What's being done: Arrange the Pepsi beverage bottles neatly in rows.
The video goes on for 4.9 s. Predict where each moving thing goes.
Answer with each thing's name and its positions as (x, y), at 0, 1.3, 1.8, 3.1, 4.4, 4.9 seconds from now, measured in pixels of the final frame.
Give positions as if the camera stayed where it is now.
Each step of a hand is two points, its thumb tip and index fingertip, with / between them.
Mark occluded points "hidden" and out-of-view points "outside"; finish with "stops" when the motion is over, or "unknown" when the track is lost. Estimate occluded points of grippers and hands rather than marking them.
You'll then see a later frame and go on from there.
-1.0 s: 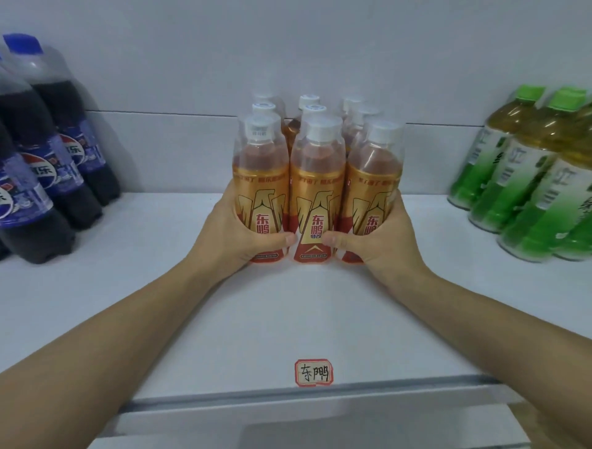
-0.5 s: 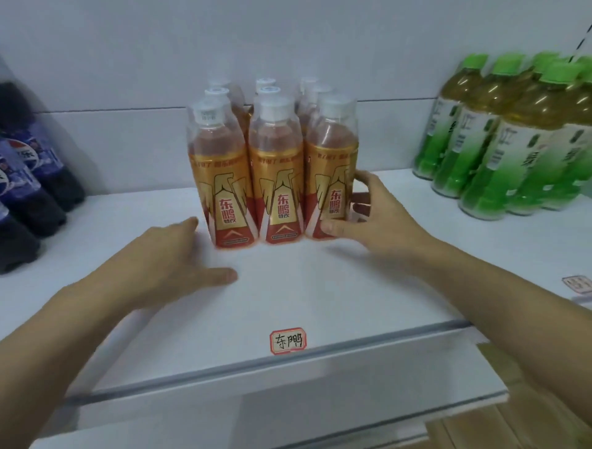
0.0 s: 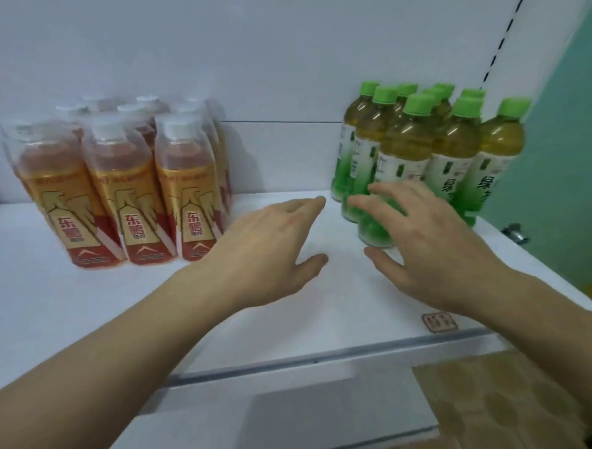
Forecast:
bunch of green tea bottles: (424, 162) (398, 171) (384, 171) (397, 167) (401, 169) (395, 168)
left hand: (331, 249)/(326, 183) (356, 158)/(392, 168) (340, 161)/(388, 173) (402, 229)/(355, 182) (337, 171)/(334, 176) (335, 169)/(369, 170)
right hand: (368, 246)/(356, 198) (449, 164)/(434, 171) (435, 161)/(426, 174) (413, 215)/(442, 172) (475, 185)/(454, 158) (438, 174)/(419, 182)

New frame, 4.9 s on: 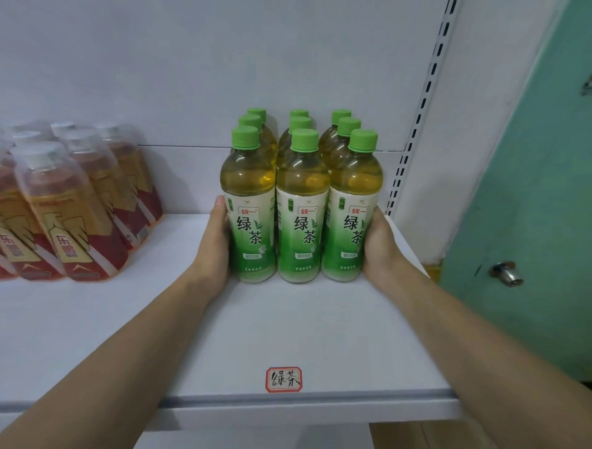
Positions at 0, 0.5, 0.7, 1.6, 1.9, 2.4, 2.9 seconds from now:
left hand: (224, 198)/(267, 200) (220, 199)/(260, 200) (214, 183)/(255, 189) (232, 189)/(268, 200) (234, 189)/(270, 202) (233, 189)/(269, 201) (234, 191)/(270, 206)
right hand: (356, 206)/(331, 214) (357, 207)/(330, 212) (369, 182)/(340, 186) (350, 192)/(327, 205) (349, 193)/(329, 208) stops

